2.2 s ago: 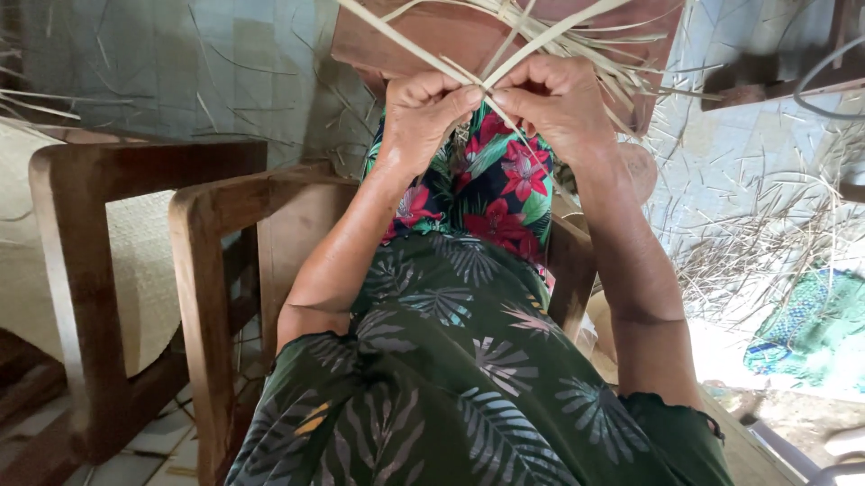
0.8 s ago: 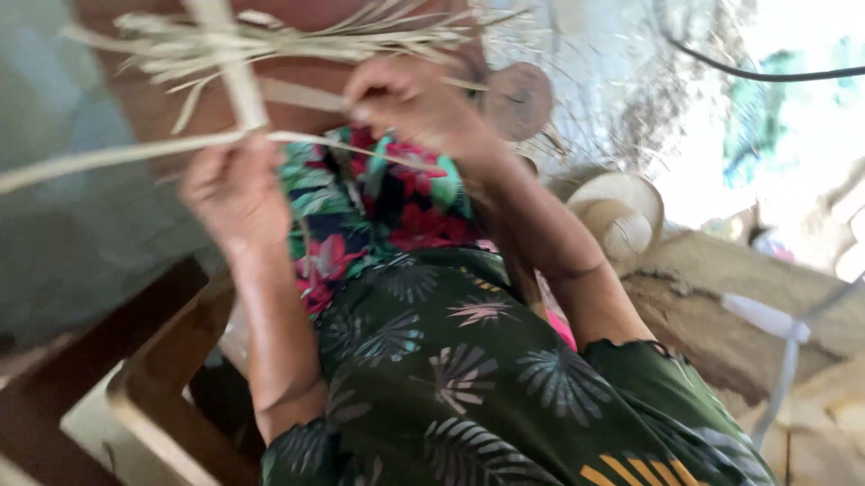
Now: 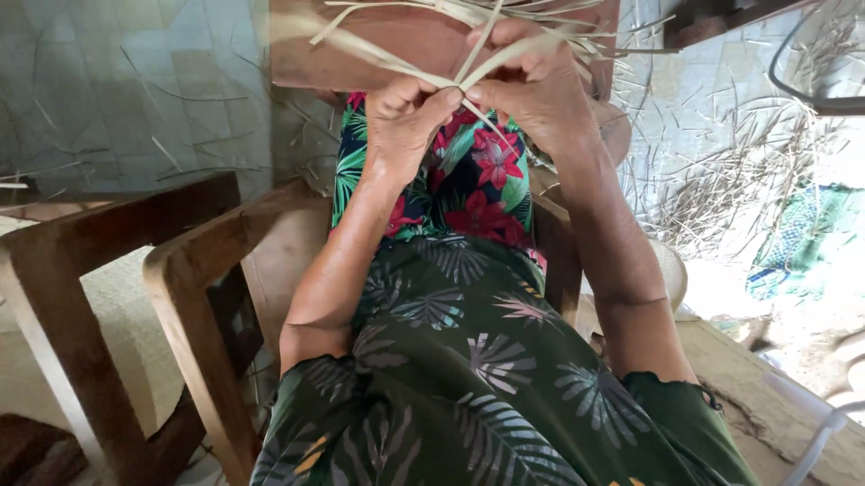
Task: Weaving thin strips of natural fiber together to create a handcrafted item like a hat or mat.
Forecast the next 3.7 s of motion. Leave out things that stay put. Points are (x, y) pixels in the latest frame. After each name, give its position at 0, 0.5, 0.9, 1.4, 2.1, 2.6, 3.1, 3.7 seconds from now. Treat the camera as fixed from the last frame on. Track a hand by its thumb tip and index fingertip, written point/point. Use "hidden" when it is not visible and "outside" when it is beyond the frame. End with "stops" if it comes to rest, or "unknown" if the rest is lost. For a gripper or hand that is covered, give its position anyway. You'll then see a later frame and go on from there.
interwoven fiber strips: (458, 88) (443, 86) (421, 77) (407, 76) (451, 100) (408, 70) (442, 57) (460, 66)
left hand: (457, 94)/(456, 101) (441, 93)/(438, 95) (421, 82)/(416, 91) (403, 83)/(399, 83) (448, 109)/(446, 112) (409, 70)/(397, 86) (439, 78)/(429, 85) (455, 81)/(453, 68)
right hand: (462, 87)/(466, 46) (468, 100)/(465, 103) (471, 96)/(469, 104) (584, 43)/(575, 40) (464, 107)/(463, 112) (506, 67)/(502, 79) (453, 37)/(451, 14) (470, 37)/(482, 52)

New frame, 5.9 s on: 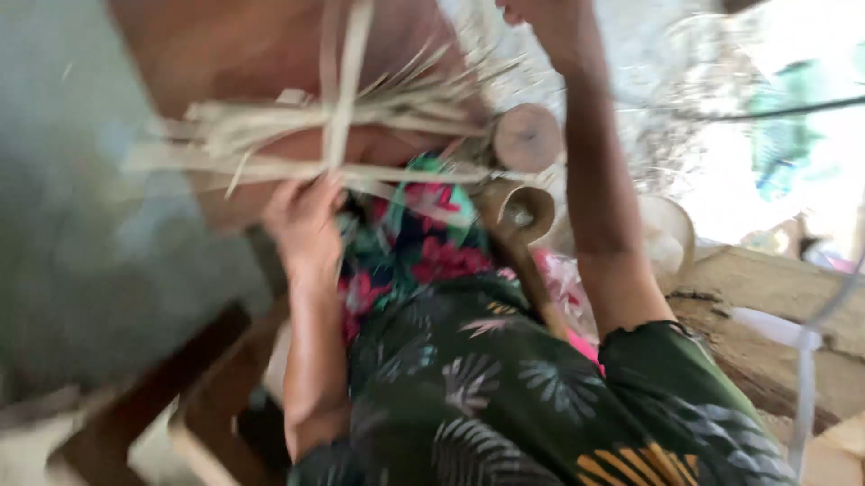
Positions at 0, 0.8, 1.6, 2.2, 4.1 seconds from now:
interwoven fiber strips: (331, 171) (369, 190) (330, 180) (303, 200) hidden
left hand: (337, 174)/(328, 176) (371, 195)/(371, 193) (329, 182)/(339, 187) (300, 207)/(314, 212) (334, 170)/(297, 145)
right hand: (489, 16)/(492, 16) (373, 198)/(375, 205) (362, 206)/(362, 208) (394, 100)/(379, 101) outside

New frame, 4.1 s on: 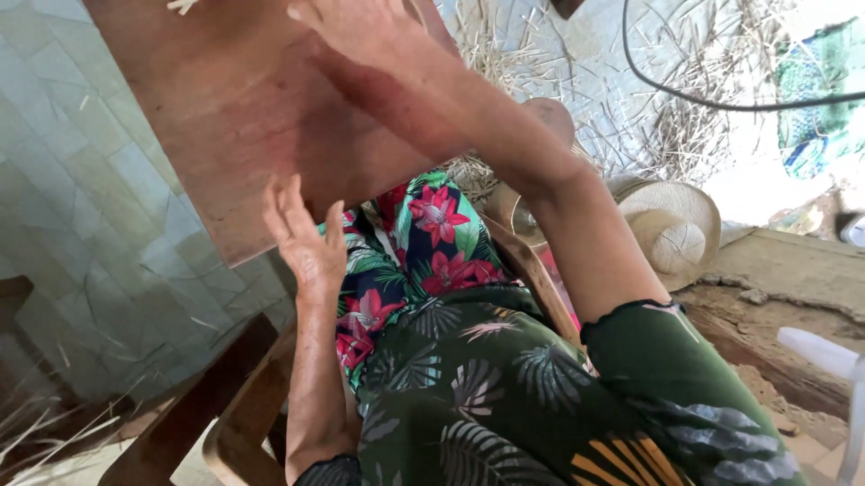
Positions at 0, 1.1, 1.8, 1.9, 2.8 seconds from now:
right hand: (303, 20)/(306, 16) (400, 276)/(399, 278) (410, 202)/(408, 187) (450, 119)/(469, 127) (607, 10)/(612, 11)

